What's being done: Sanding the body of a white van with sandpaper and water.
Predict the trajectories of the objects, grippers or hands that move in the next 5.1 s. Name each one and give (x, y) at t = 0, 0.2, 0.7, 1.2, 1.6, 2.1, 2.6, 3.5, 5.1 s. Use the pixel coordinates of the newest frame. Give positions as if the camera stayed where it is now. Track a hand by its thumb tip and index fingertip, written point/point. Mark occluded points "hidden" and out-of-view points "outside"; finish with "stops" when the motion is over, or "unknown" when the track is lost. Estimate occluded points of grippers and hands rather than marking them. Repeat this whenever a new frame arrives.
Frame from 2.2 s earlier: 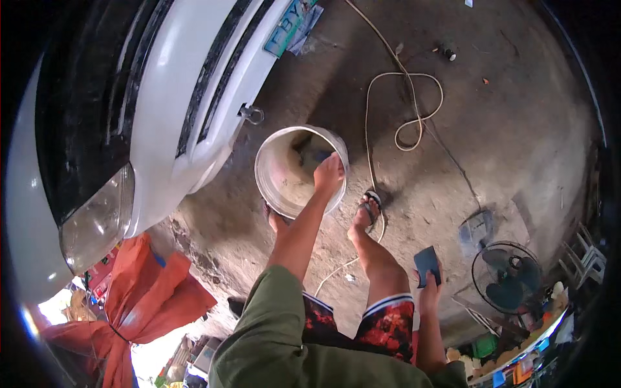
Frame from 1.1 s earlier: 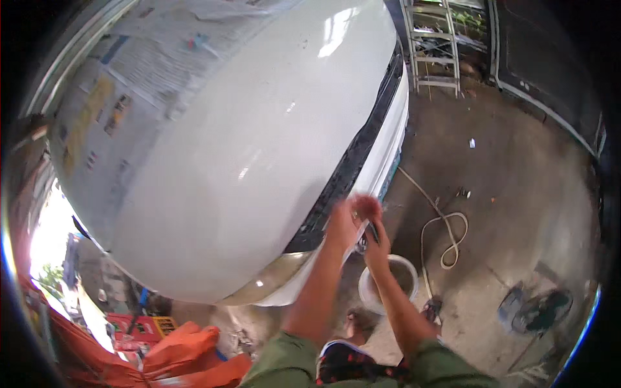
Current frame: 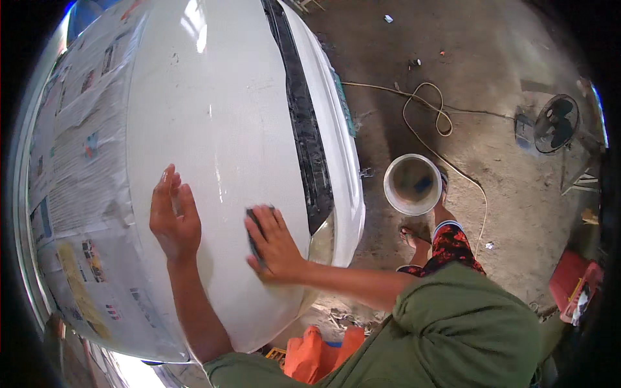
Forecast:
dark sandpaper-wrapped sanding block: (260, 231) (270, 102) (280, 121) (279, 198) (282, 206) (293, 252) (291, 203) (257, 257) hidden
left hand: (183, 187)/(174, 168) (195, 176)/(184, 152) (201, 183)/(193, 156) (196, 190)/(187, 159) (199, 181)/(190, 150) (199, 180)/(189, 148) (203, 184)/(187, 151) (191, 192)/(174, 165) (207, 170)/(185, 142)
right hand: (245, 250)/(247, 208) (253, 110)/(272, 87) (265, 129)/(281, 106) (267, 214)/(282, 179) (271, 224)/(284, 191) (281, 257)/(293, 227) (275, 222)/(292, 189) (250, 253)/(247, 217) (252, 114)/(264, 89)

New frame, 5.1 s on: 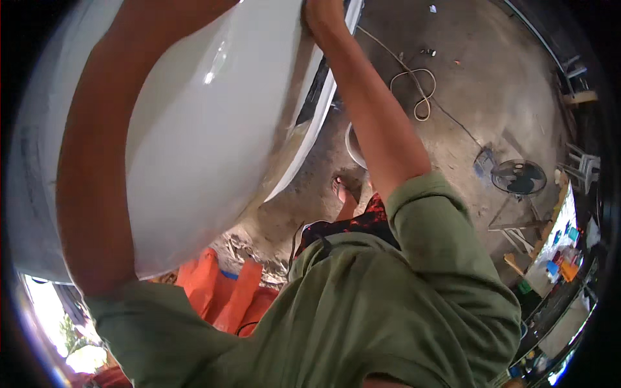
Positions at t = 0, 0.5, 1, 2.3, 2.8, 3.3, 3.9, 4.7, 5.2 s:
dark sandpaper-wrapped sanding block: hidden hidden (291, 81) outside (310, 8) (291, 64) outside (319, 17) outside
right hand: outside (311, 20)/(305, 22) (279, 65)/(304, 41) outside (296, 15)/outside (280, 60)/(308, 30) outside (309, 19)/(324, 2) outside

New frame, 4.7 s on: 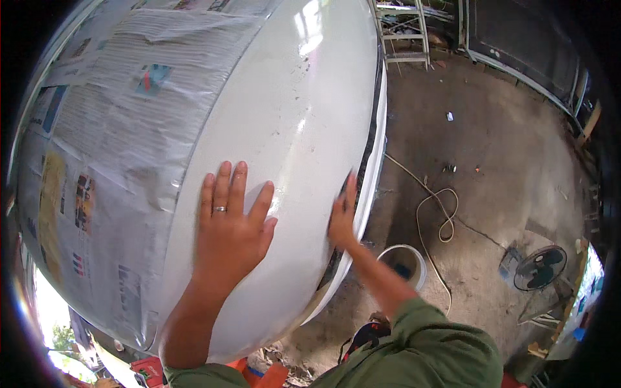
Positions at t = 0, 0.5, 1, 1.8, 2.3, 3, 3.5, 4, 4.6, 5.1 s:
dark sandpaper-wrapped sanding block: (346, 192) (368, 143) (347, 97) (300, 155) (324, 119) (282, 203) (352, 83) (321, 129) (223, 323) (238, 265)
left hand: (267, 221)/(267, 187) (275, 216)/(276, 179) (266, 201)/(244, 153) (223, 224)/(172, 170) (221, 213)/(169, 160) (181, 205)/(137, 160) (221, 199)/(173, 140) (242, 186)/(195, 139) unknown
right hand: (338, 196)/(351, 176) (360, 142)/(369, 131) (341, 108)/(348, 86) (298, 170)/(289, 133) (322, 141)/(322, 107) (279, 219)/(266, 182) (342, 84)/(349, 69) (305, 156)/(307, 121) (230, 334)/(205, 318) (241, 277)/(223, 250)

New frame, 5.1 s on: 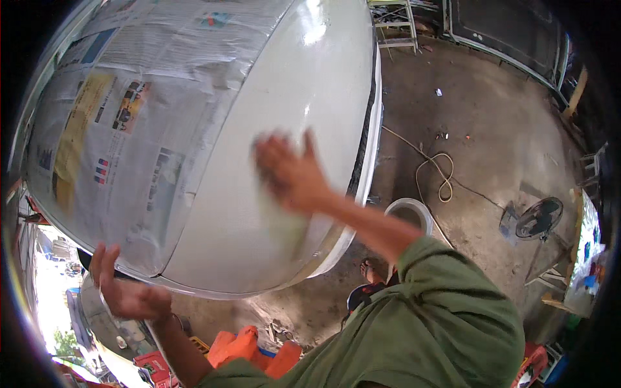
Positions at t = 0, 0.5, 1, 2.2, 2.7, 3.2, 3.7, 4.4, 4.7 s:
dark sandpaper-wrapped sanding block: (271, 165) (316, 86) (297, 75) (289, 81) (322, 54) (308, 148) (271, 229) (245, 251) (207, 261)
left hand: (138, 286)/(107, 252) (125, 295)/(103, 260) (137, 357)/(110, 336) outside (251, 378)/(239, 376) (280, 376)/(271, 374) (294, 366)/(283, 365) (300, 369)/(288, 366) (294, 356)/(277, 355)
right hand: (271, 181)/(259, 149) (310, 97)/(313, 73) (293, 85)/(294, 60) (282, 106)/(272, 81) (311, 74)/(302, 56) (318, 160)/(285, 134) (272, 248)/(240, 240) (251, 262)/(216, 249) (226, 269)/(193, 260)

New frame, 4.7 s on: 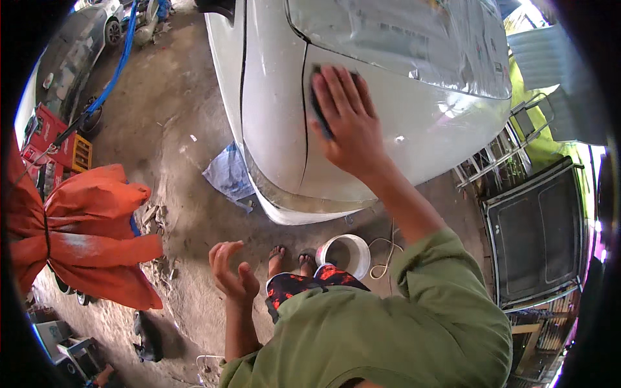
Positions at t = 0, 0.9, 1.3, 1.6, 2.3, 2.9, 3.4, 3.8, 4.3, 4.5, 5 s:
dark sandpaper-wrapped sanding block: (330, 100) (319, 103) (380, 207) (359, 291) (328, 374) (432, 318) (456, 295) (435, 316) (431, 314) (427, 320) (377, 291)
left hand: (243, 263)/(223, 243) (249, 276)/(240, 268) (276, 242)/(273, 230) (303, 255)/(306, 246) (393, 339)/(399, 334) (432, 311)/(431, 306) (458, 289)/(457, 285) (431, 317)/(430, 313) (416, 309)/(411, 303) (401, 295)/(398, 293) (343, 258)/(341, 261)
right hand: (320, 124)/(329, 83) (308, 122)/(318, 79) (374, 221)/(383, 199) (360, 340)/(359, 341) (330, 370)/(329, 370) (434, 322)/(432, 319) (457, 299)/(456, 296) (441, 318)/(439, 311) (433, 317)/(430, 311) (430, 319)/(426, 315) (382, 294)/(377, 292)

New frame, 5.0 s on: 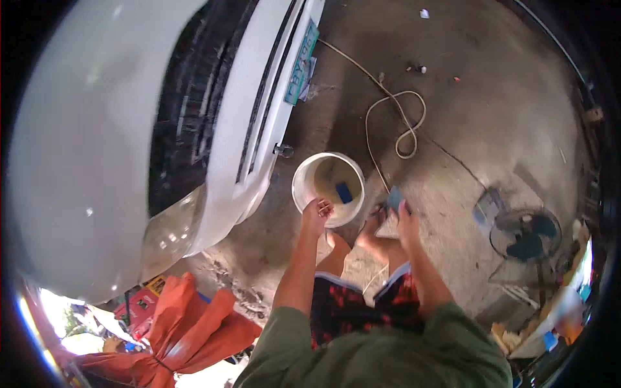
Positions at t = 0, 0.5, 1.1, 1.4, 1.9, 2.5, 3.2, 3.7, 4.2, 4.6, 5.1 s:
dark sandpaper-wrapped sanding block: (395, 201) (392, 203) (271, 206) (91, 164) (79, 181) (57, 105) (41, 167) (85, 162) (132, 97) (128, 118) (165, 34)
left hand: (318, 196)/(324, 196) (338, 171)/(341, 171) (218, 157)/(226, 161) (31, 148)/(43, 160) unknown
right hand: (405, 202)/(399, 199) (395, 207)/(401, 196) (264, 209)/(270, 184) (83, 193)/(85, 153) (71, 194)/(72, 154) (55, 116)/(59, 70) (40, 175)/(34, 133) (73, 172)/(76, 121) (117, 116)/(142, 72) (119, 126)/(142, 84) (143, 52)/(181, 22)

